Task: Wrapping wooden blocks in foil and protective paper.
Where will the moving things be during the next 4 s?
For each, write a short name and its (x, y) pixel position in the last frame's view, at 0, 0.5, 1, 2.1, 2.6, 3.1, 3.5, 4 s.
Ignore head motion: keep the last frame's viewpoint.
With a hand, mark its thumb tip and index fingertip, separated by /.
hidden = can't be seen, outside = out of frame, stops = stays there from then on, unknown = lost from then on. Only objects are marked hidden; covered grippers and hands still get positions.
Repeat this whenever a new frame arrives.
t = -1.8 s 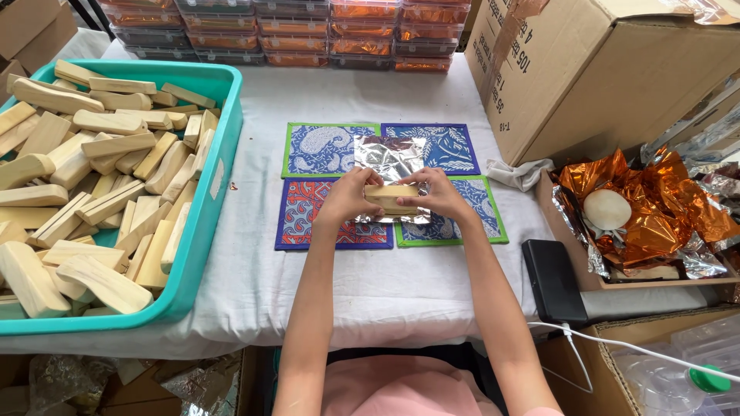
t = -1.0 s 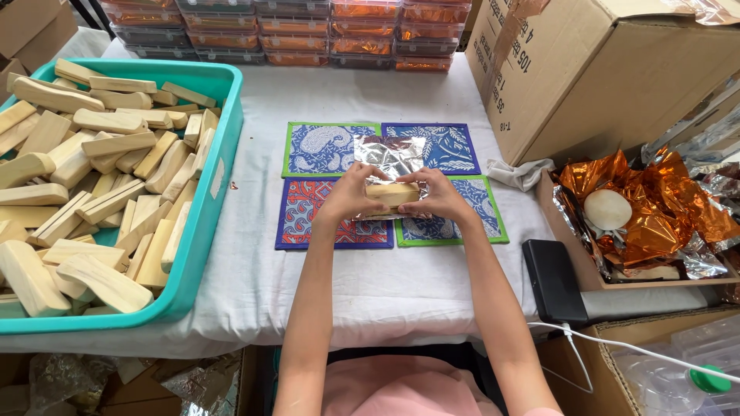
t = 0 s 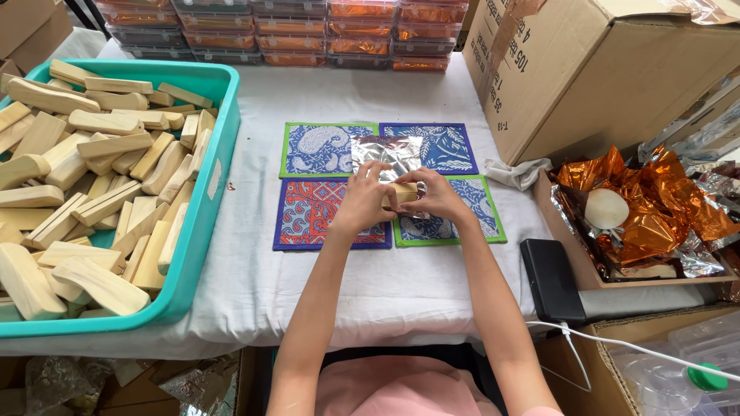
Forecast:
left hand: (393, 217)/(391, 207) (401, 216)/(390, 190) (383, 209)/(387, 183) (395, 194)/(384, 195) (399, 198)/(391, 182) (394, 203)/(387, 183) (394, 204)/(387, 184) (394, 198)/(383, 182)
right hand: (400, 212)/(398, 182) (398, 204)/(398, 182) (398, 202)/(395, 181) (403, 192)/(407, 187) (401, 192)/(406, 189) (402, 188)/(404, 187) (400, 192)/(401, 180) (403, 208)/(399, 180)

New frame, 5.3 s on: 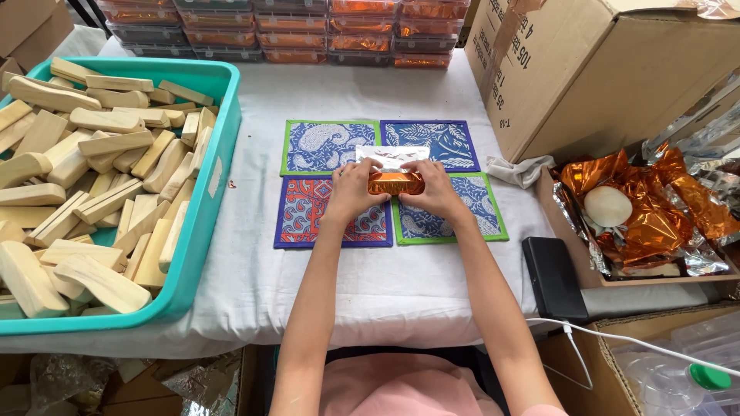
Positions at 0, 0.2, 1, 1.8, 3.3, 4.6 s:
left hand: (388, 200)/(379, 167) (386, 202)/(380, 167) (391, 198)/(375, 173) (389, 194)/(371, 175) (398, 180)/(368, 155) (397, 176)/(372, 141)
right hand: (402, 200)/(404, 167) (404, 203)/(403, 172) (405, 199)/(407, 175) (406, 183)/(414, 183) (410, 165)/(431, 135) (407, 182)/(412, 169)

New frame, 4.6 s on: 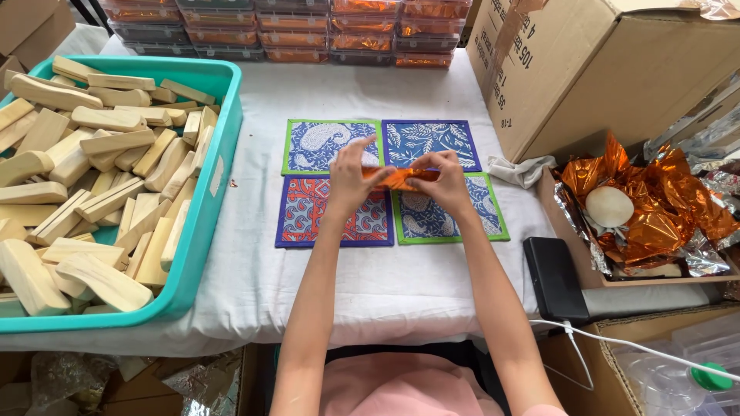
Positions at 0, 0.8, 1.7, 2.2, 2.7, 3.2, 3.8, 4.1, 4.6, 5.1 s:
left hand: (398, 174)/(373, 138) (399, 184)/(391, 177) (393, 187)/(389, 173) (394, 183)/(389, 170) (384, 188)/(387, 168) (387, 191)/(386, 167) (396, 204)/(385, 167) (386, 196)/(387, 170) stops
right hand: (408, 179)/(413, 167) (406, 177)/(409, 169) (408, 168)/(412, 169) (402, 182)/(406, 170) (410, 192)/(405, 163) (411, 193)/(405, 159) (410, 196)/(407, 170) (410, 197)/(408, 169) (425, 164)/(437, 151) (425, 158)/(429, 166)

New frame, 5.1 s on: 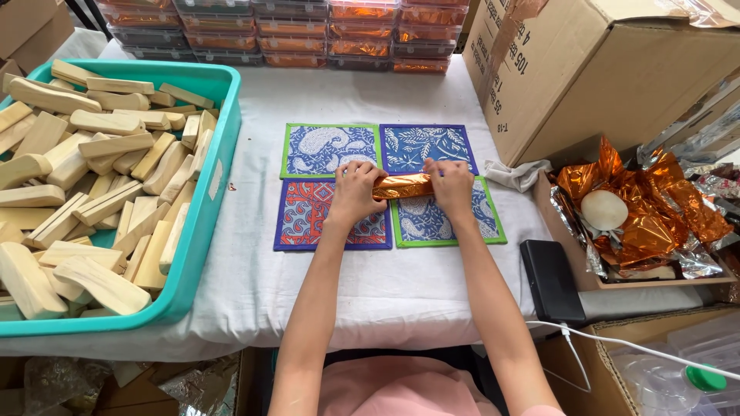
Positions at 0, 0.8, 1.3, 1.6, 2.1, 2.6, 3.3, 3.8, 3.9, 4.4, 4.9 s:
orange and silver foil sheet: (402, 186) (401, 183) (399, 179) (399, 177) (393, 149) (326, 114) (303, 118) stops
left hand: (384, 203)/(385, 176) (386, 200)/(385, 167) (384, 192)/(382, 165) (386, 192)/(373, 157) (382, 165)/(359, 146) (324, 127)/(289, 121) (293, 124)/(280, 134) (294, 129)/(277, 139) (292, 127)/(276, 135) (291, 106)/(264, 109) (423, 154)/(408, 128)
right hand: (423, 163)/(427, 171) (403, 201)/(410, 167) (405, 197)/(414, 166) (403, 197)/(413, 168) (411, 176)/(428, 149) (415, 165)/(424, 146) (410, 173)/(416, 154) (409, 178)/(414, 157) (409, 179)/(414, 158) (408, 181)/(413, 160) (456, 158)/(480, 149)

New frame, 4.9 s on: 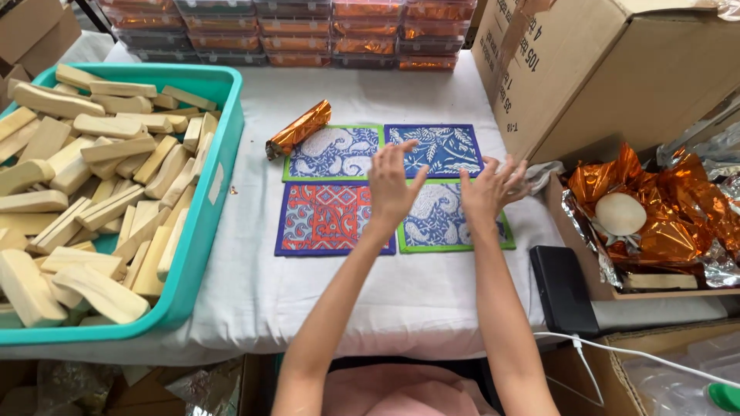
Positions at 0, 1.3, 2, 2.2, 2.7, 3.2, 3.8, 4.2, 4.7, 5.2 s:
white cloth: (536, 176) (418, 194) (418, 173) (421, 173) (405, 177) (422, 172) (428, 174) stops
grooved wooden block: (116, 212) (116, 212) (116, 212) (116, 212) (116, 212) (116, 212) (124, 199) (129, 191) (134, 182) (152, 190)
left hand: (427, 169)/(412, 143) (419, 184)/(414, 181) (413, 175)/(409, 161) (422, 189)/(405, 162) (379, 167)/(379, 159) (427, 190)/(419, 175) (127, 182)/(112, 178) (136, 205)/(110, 193) (131, 157)/(122, 189) (168, 220)/(145, 211)
right hand: (461, 172)/(486, 162) (434, 163)/(429, 160) (430, 166)/(410, 172) (440, 165)/(420, 161) (444, 157)/(416, 163) (429, 172)/(423, 168) (438, 174)/(437, 165) (441, 174)/(441, 165) stops

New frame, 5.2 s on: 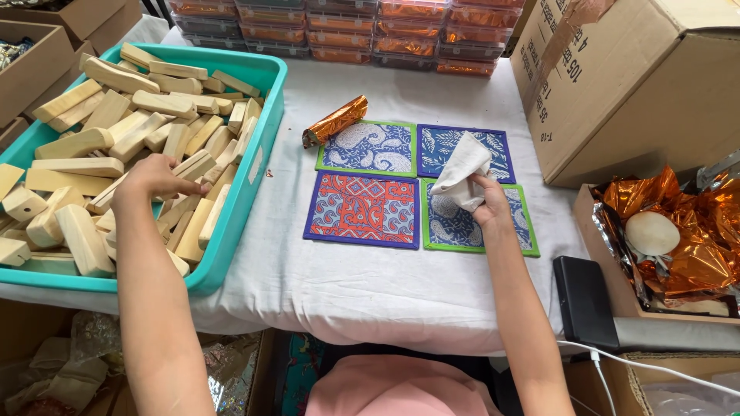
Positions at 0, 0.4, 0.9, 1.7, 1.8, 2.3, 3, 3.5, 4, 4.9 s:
white cloth: (461, 171) (463, 171) (462, 171) (470, 178) (472, 178) (421, 191) (465, 168) (460, 174) (441, 177) (481, 175)
grooved wooden block: (193, 165) (197, 169) (191, 154) (417, 149) (416, 160) (401, 158) (391, 168) (386, 178) stops
pale wooden block: hidden hidden hidden (434, 187) (438, 191) hidden hidden (444, 190) (434, 145) (465, 201)
left hand: (205, 195)/(184, 185) (205, 193)/(182, 182) (203, 189)/(183, 166) (431, 163)/(421, 148) (431, 173)/(419, 169) (409, 175)/(402, 168) (407, 182)/(383, 152) (460, 214)/(449, 156) (432, 189)/(418, 138) (465, 211)/(456, 162)
right hand: (472, 172)/(475, 161) (476, 168)/(475, 160) (477, 167)/(478, 159) (487, 161)/(492, 162) (489, 159)/(487, 161) (472, 151)/(450, 154) (491, 158)/(469, 148) (476, 160)/(453, 158) (453, 162)/(444, 156) (510, 161)/(481, 158)

